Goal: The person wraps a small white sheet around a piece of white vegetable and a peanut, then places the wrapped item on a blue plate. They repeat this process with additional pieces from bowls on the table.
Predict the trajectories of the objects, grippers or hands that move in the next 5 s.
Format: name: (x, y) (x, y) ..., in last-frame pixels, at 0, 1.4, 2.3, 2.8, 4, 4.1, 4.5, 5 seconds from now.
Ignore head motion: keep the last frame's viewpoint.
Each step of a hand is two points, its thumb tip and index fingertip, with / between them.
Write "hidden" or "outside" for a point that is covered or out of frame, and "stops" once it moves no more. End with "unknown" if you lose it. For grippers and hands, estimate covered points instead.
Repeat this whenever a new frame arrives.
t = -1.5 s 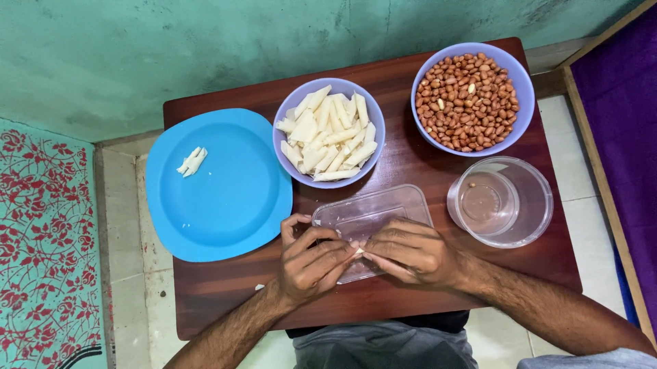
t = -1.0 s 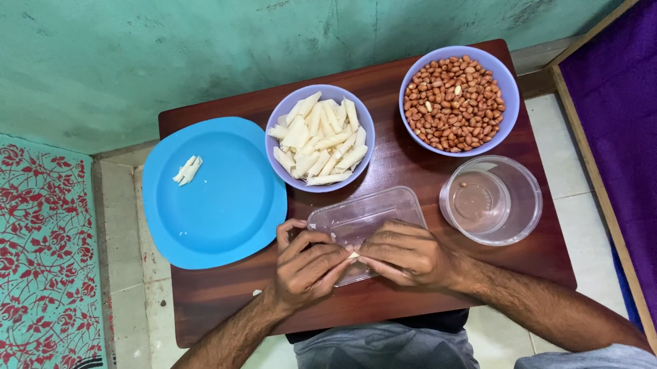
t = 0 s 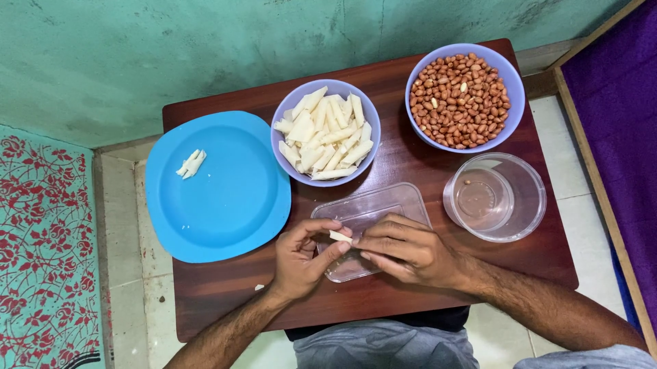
left hand: (350, 245)/(342, 224) (344, 245)/(333, 220) (346, 242)/(329, 208) (343, 239)/(327, 206) (345, 241)/(331, 211) (344, 240)/(330, 210) (338, 236)/(324, 210) (344, 238)/(334, 220)
right hand: (362, 249)/(357, 249) (445, 210)/(471, 216) (358, 236)/(344, 237) (357, 249)/(349, 251) (358, 249)/(351, 248) (359, 249)/(352, 250) (355, 240)/(352, 233) (343, 240)/(343, 231)

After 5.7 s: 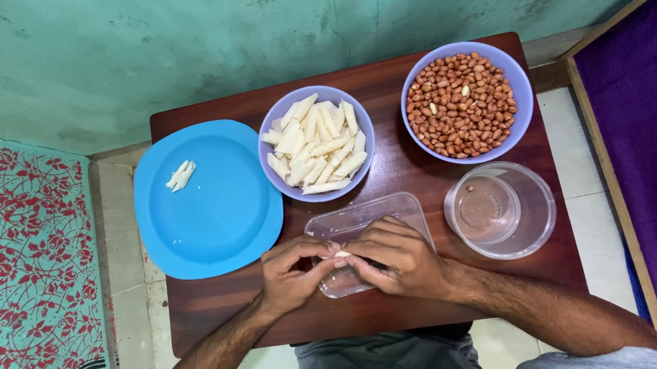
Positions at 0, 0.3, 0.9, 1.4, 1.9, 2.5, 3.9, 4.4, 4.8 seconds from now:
small rolled white wrapper: (343, 253) (344, 255) (343, 254) (343, 252) (346, 246) (343, 253) (200, 223) (194, 199) (198, 189)
left hand: (346, 263)/(332, 250) (345, 263)/(330, 256) (347, 263)/(333, 250) (347, 259)/(334, 249) (348, 257)/(337, 248) (342, 262)/(338, 251) (199, 227)/(193, 225) (189, 203)/(188, 201) (185, 184)/(175, 177)
right hand: (346, 255)/(342, 247) (346, 255)/(342, 248) (349, 255)/(346, 248) (349, 254)/(345, 245) (349, 254)/(346, 229) (346, 257)/(339, 231) (213, 221)/(198, 219) (207, 192)/(203, 194) (208, 182)/(205, 183)

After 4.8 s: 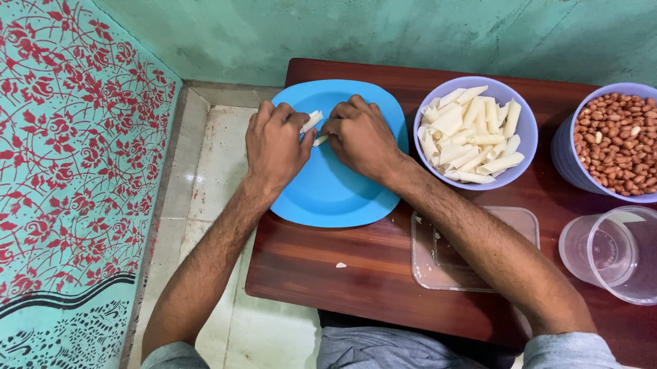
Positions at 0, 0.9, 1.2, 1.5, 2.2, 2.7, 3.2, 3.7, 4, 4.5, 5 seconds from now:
small rolled white wrapper: (320, 139) (301, 134) (301, 143) (301, 142) (311, 147) (401, 199) (472, 223) (483, 220) (483, 219) (488, 221) (488, 228)
left hand: (310, 131)/(306, 121) (294, 141)/(290, 136) (298, 147)/(297, 142) (297, 144)/(297, 141) (308, 155)/(304, 151) (411, 212)/(404, 184) (490, 248)/(492, 216) (495, 231)/(500, 215) (501, 228)/(503, 216) (493, 227)/(490, 209) (490, 231)/(486, 215)
right hand: (333, 136)/(329, 136) (318, 127)/(315, 130) (314, 124)/(310, 126) (313, 121)/(311, 122) (322, 145)/(297, 125) (416, 205)/(408, 192) (490, 226)/(483, 221) (499, 221)/(490, 222) (498, 220)/(489, 223) (509, 222)/(505, 217) (510, 231)/(510, 229)

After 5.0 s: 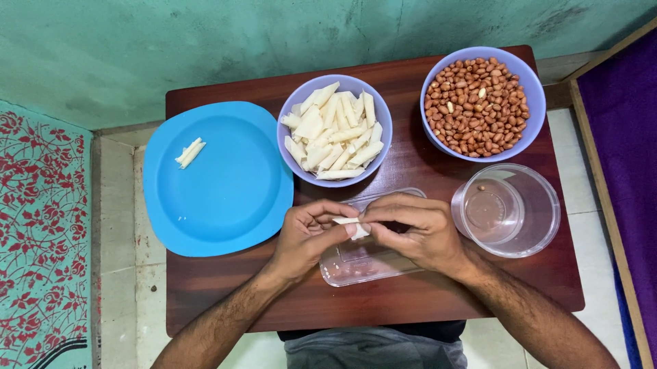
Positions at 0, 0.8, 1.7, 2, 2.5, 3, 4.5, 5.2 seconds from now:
small rolled white wrapper: (351, 224) (350, 225) (343, 222) (316, 234) (221, 206) (207, 184) (193, 162) (193, 161)
left hand: (359, 226)/(358, 209) (358, 225)/(354, 212) (354, 229)/(348, 213) (321, 236)/(323, 229) (221, 211)/(222, 204) (207, 190)/(202, 184) (192, 172)/(184, 165) (253, 177)/(249, 174)
right hand: (363, 224)/(361, 223) (362, 226)/(358, 223) (357, 222)/(355, 219) (328, 234)/(322, 228) (233, 203)/(237, 200) (218, 177)/(217, 175) (203, 155)/(199, 157) (309, 133)/(296, 126)

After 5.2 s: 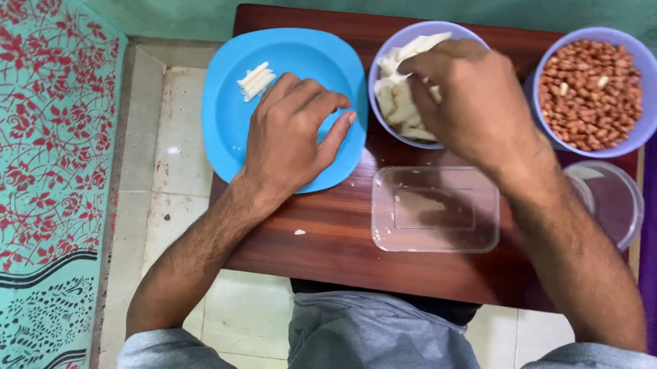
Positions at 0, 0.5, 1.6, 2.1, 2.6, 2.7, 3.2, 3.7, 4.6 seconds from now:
thin white wrapper sheet: hidden hidden (456, 172) (457, 192) (442, 192) (442, 190) (441, 194) (438, 195) (439, 182)
left hand: (348, 113)/(345, 108) (409, 80)/(389, 58) (456, 207)/(457, 169) (440, 196)/(440, 184) (436, 196)/(440, 193) (436, 193)/(436, 194) (436, 204)/(438, 203) (435, 212)/(430, 212) (424, 179)/(423, 171)
right hand: (419, 78)/(403, 67) (461, 88)/(445, 84) (443, 178)/(460, 155) (450, 194)/(448, 186) (444, 183)/(437, 172) (443, 182)/(436, 168) (445, 180)/(440, 164) (446, 176)/(443, 161) (436, 192)/(440, 177)

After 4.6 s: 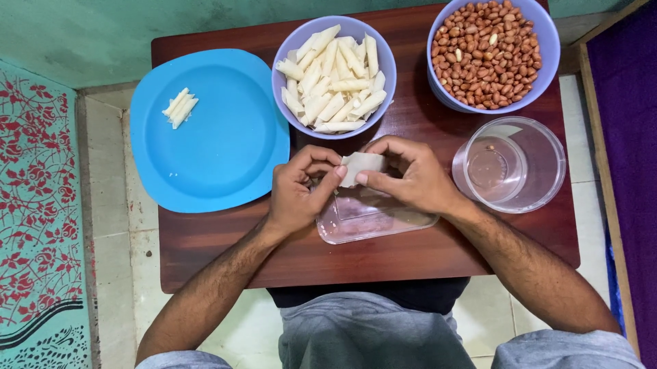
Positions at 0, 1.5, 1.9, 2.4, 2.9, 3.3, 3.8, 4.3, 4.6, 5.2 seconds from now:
thin white wrapper sheet: (360, 168) (355, 186) (356, 182) (363, 171) (361, 174) (371, 180) (370, 192) (373, 205) (377, 204) (391, 208)
left hand: (344, 169)/(341, 161) (355, 172)/(359, 167) (352, 173)/(353, 165) (355, 178)/(353, 159) (353, 179)/(352, 168) (365, 204)/(364, 197) (361, 202)/(361, 186) (370, 224)/(361, 198) (376, 224)/(363, 199) (408, 175)/(393, 171)
right hand: (360, 178)/(363, 163) (374, 173)/(363, 172) (373, 173)/(363, 159) (379, 150)/(368, 144) (372, 155)/(366, 146) (367, 173)/(361, 143) (369, 171)/(357, 152) (364, 172)/(354, 167) (365, 170)/(354, 163) (477, 89)/(472, 80)

